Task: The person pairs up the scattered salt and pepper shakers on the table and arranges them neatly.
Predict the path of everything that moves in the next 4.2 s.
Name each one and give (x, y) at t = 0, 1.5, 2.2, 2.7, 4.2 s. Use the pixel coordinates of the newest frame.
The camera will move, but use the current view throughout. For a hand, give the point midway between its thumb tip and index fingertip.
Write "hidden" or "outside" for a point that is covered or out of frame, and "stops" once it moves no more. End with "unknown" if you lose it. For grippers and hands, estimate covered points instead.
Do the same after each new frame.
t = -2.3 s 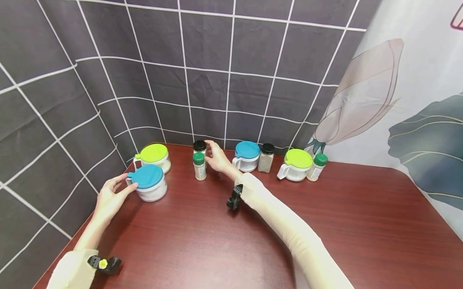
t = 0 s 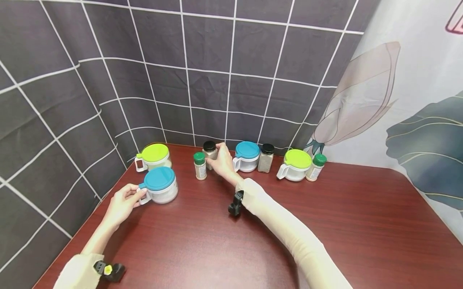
white seasoning pot with blue lid: (161, 185) (168, 185) (179, 187) (186, 188) (205, 187)
glass shaker with black cap: (210, 153) (214, 154) (218, 160) (221, 165) (240, 178)
left hand: (145, 191) (152, 189) (162, 190) (170, 191) (189, 190)
right hand: (213, 152) (217, 154) (221, 160) (224, 164) (245, 178)

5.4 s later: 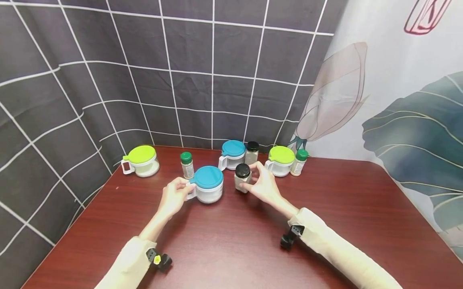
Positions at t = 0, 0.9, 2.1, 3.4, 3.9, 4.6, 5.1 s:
white seasoning pot with blue lid: (208, 184) (220, 183) (225, 181) (232, 177) stops
glass shaker with black cap: (242, 178) (252, 180) (254, 178) (254, 175) stops
left hand: (195, 185) (207, 185) (212, 183) (220, 177) (221, 175) stops
right hand: (247, 177) (256, 179) (258, 176) (258, 172) stops

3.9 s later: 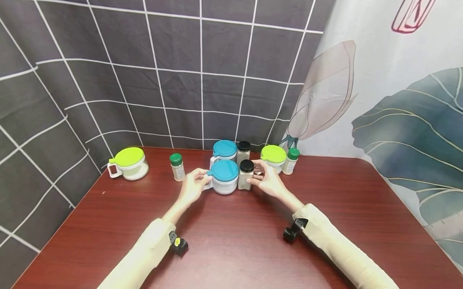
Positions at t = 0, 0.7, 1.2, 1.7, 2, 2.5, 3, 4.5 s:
left hand: (213, 176) (213, 175) (213, 174) (212, 175) (212, 175) (212, 175) (212, 175) (198, 167)
right hand: (252, 172) (253, 171) (253, 170) (252, 171) (252, 171) (253, 171) (252, 170) (250, 162)

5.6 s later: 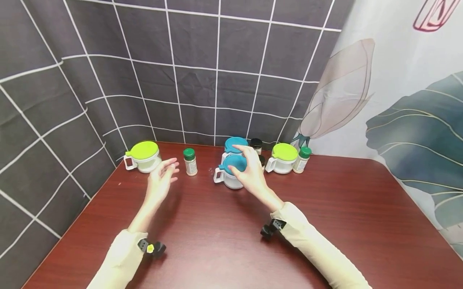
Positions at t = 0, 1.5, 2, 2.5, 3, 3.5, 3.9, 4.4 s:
left hand: (177, 162) (153, 155) (146, 158) (139, 160) (130, 160) (122, 159) (124, 158) (127, 160)
right hand: (234, 157) (201, 155) (197, 156) (194, 157) stops

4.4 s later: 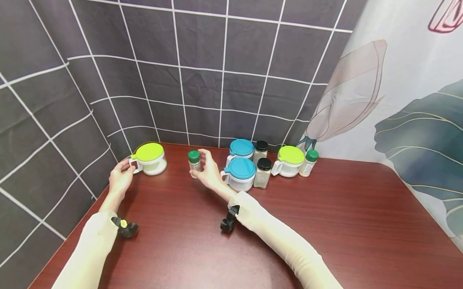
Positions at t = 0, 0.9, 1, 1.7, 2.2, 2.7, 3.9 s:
white seasoning pot with lime green lid: (151, 159) (153, 159) (153, 160) (155, 165) (156, 166) (157, 168) (161, 166)
left hand: (131, 162) (137, 166) (137, 167) (138, 172) (139, 169) (140, 170) (145, 171)
right hand: (196, 161) (197, 163) (197, 163) (195, 167) (196, 168) stops

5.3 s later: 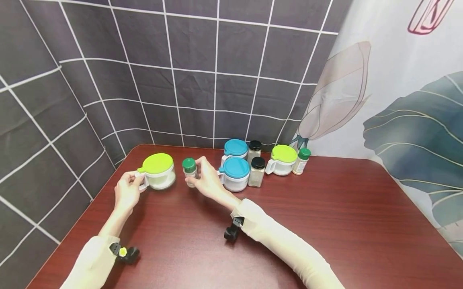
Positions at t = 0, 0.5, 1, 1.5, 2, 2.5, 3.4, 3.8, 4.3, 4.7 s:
white seasoning pot with lime green lid: (159, 171) (165, 172) (173, 176) (181, 180) (192, 187) (203, 191) (220, 196) (229, 197) (239, 198) (246, 195)
small shaker with green cap: (190, 173) (197, 173) (204, 177) (212, 180) (221, 184) (232, 188) (248, 192) (256, 193) (265, 196) (272, 194)
left hand: (142, 174) (148, 176) (154, 179) (163, 183) (173, 188) (185, 192) (204, 197) (213, 198) (224, 198) (231, 195)
right hand: (192, 173) (198, 174) (206, 178) (213, 181) (223, 186) (234, 190) (250, 194) (259, 195) (268, 196) (274, 195)

